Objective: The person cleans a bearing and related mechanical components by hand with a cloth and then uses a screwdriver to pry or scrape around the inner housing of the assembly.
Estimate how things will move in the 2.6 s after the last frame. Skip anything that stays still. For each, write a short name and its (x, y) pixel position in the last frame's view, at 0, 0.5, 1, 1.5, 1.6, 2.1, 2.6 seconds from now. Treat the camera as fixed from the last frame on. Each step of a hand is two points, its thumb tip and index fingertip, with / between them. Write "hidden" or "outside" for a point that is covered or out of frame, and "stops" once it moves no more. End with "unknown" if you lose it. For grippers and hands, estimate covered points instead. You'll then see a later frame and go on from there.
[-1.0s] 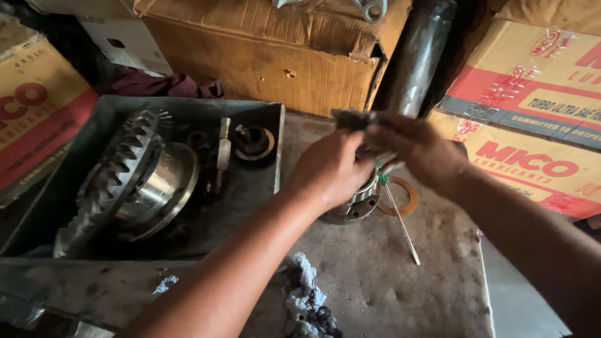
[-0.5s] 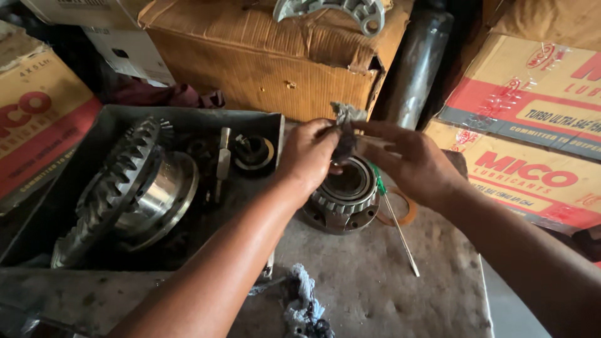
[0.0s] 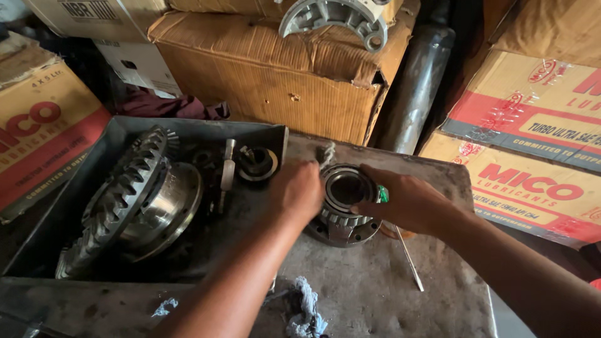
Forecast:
small dirty grey cloth: (326, 158) (309, 177) (324, 163) (334, 151) (330, 155) (319, 162) (317, 168)
left hand: (316, 165)/(312, 171) (336, 211)/(316, 197) (356, 178)/(326, 180) (350, 158)/(334, 172) (342, 160)/(328, 177) (325, 173)/(317, 177) (343, 181)/(320, 189)
right hand: (358, 212)/(364, 168) (356, 210)/(360, 169) (322, 222)/(362, 164) (323, 220)/(352, 156) (330, 230)/(352, 159) (338, 235)/(339, 156) (338, 237)/(341, 160)

